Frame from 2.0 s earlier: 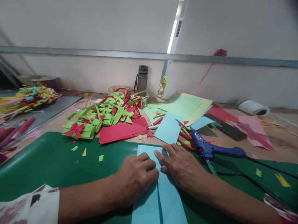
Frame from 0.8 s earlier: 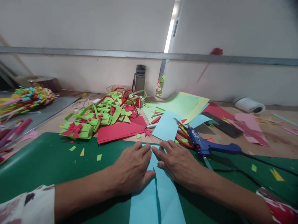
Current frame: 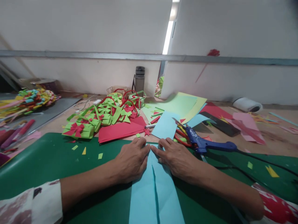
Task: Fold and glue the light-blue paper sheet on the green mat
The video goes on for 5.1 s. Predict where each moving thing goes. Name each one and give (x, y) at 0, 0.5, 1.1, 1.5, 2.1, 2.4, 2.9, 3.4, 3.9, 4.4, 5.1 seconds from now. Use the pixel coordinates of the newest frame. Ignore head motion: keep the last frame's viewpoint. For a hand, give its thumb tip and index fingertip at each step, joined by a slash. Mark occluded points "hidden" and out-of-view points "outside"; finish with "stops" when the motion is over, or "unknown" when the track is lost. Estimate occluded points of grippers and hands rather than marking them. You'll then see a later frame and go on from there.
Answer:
folded light-blue paper sheet: (154, 184) (154, 189) (155, 200) (156, 193) (158, 190) (159, 189) (158, 191) (166, 203) (169, 206) (171, 206) (168, 209)
left hand: (147, 157)/(150, 152) (145, 156)/(146, 158) (132, 156)/(132, 158) (131, 152)/(133, 150) (140, 145)/(139, 141) (153, 149)/(154, 147) (155, 149)/(156, 148) (163, 157)/(164, 153) (171, 173)/(170, 165) (170, 179)/(171, 168) (169, 178)/(177, 172)
right hand: (160, 156)/(152, 149) (162, 162)/(155, 157) (173, 186)/(166, 176) (177, 220)/outside outside outside (173, 176)/(164, 163) (176, 172)/(161, 136) (173, 170)/(163, 158) (170, 166)/(163, 171) (169, 162)/(152, 136)

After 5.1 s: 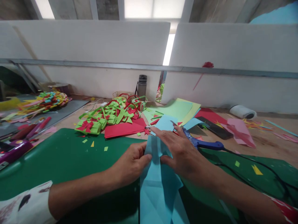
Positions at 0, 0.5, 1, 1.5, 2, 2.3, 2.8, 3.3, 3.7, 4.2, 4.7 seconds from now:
folded light-blue paper sheet: (160, 185) (155, 186) (154, 185) (150, 194) (151, 191) (156, 192) (154, 190) (154, 183) stops
left hand: (160, 159)/(167, 157) (157, 165)/(162, 164) (153, 169)/(162, 161) (154, 176)/(156, 147) (148, 166)/(162, 158) (152, 165)/(162, 159) (155, 164)/(162, 155) (152, 160)/(160, 155) (157, 163)/(161, 157) (156, 162)/(162, 156) (159, 162)/(158, 161)
right hand: (163, 153)/(150, 130) (163, 153)/(152, 127) (162, 155)/(151, 129) (160, 155)/(150, 131) (164, 157)/(151, 131) (162, 160)/(150, 129) (163, 158)/(152, 127) (164, 156)/(152, 127) (163, 156)/(151, 128) (171, 156)/(153, 129) (164, 157)/(152, 130)

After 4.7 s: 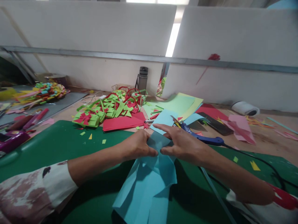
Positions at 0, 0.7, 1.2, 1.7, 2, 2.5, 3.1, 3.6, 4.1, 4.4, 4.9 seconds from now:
left hand: (157, 155)/(156, 154) (146, 156)/(147, 155) (152, 154)/(153, 154) (155, 155)/(152, 153) (153, 153)/(152, 153) (143, 152)/(142, 149) (156, 155)/(151, 152) (155, 155)/(153, 154) (152, 154)/(148, 152) (150, 155)/(146, 154) (154, 151)/(155, 147)
right hand: (163, 150)/(152, 124) (165, 149)/(149, 126) (165, 148)/(152, 122) (164, 148)/(151, 124) (165, 148)/(150, 126) (165, 149)/(150, 128) (164, 147)/(149, 127) (163, 147)/(149, 126) (164, 148)/(151, 127) (163, 148)/(150, 129) (159, 136)/(155, 116)

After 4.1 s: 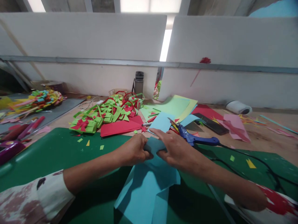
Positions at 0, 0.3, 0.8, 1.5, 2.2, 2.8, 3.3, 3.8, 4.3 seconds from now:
folded light-blue paper sheet: (149, 184) (147, 183) (146, 178) (159, 169) (158, 174) (158, 180) (166, 179) (168, 184) (172, 189)
left hand: (150, 158)/(146, 156) (148, 159)/(144, 158) (152, 154)/(153, 150) (152, 148)/(151, 132) (152, 147)/(157, 144) (152, 151)/(155, 152) (158, 149)/(154, 150) unknown
right hand: (161, 150)/(148, 130) (161, 151)/(147, 133) (156, 139)/(151, 119) (163, 143)/(157, 141) (160, 152)/(155, 148) (159, 156)/(153, 153) (163, 146)/(161, 129) (165, 167)/(161, 160) (167, 156)/(166, 162)

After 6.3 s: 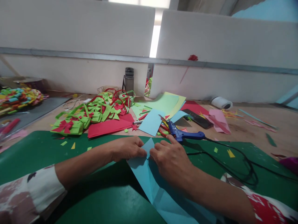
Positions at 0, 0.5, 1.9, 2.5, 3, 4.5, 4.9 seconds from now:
folded light-blue paper sheet: (163, 190) (163, 190) (158, 178) (148, 176) (136, 162) (131, 175) (130, 177)
left hand: (149, 158)/(144, 159) (150, 158)/(143, 160) (142, 150)/(143, 155) (143, 138)/(147, 131) (146, 144)/(139, 148) (142, 162)/(141, 156) (141, 166)/(142, 153)
right hand: (155, 153)/(155, 161) (156, 154)/(155, 161) (158, 151)/(161, 157) (155, 152)/(159, 156) (156, 145)/(151, 145) (147, 159)/(153, 168) (145, 156)/(151, 168)

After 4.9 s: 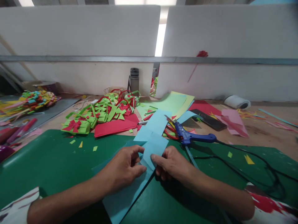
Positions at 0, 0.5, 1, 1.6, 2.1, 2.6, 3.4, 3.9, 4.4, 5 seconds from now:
folded light-blue paper sheet: (133, 179) (133, 178) (133, 179) (132, 182) (132, 183) stops
left hand: (145, 168)/(147, 155) (147, 170)/(148, 157) (147, 152)/(145, 163) (146, 151)/(141, 163) (149, 152)/(143, 162) (147, 156)/(142, 165) (148, 153)/(140, 166) (146, 154)/(139, 166) (146, 157)/(141, 166) (147, 158)/(145, 165)
right hand: (150, 158)/(156, 170) (150, 155)/(154, 167) (152, 160)/(156, 170) (153, 165)/(159, 174) (153, 165)/(159, 176) (153, 166)/(161, 179) (153, 165)/(160, 175) (152, 164)/(159, 175) (150, 160)/(165, 170) (151, 159)/(162, 170)

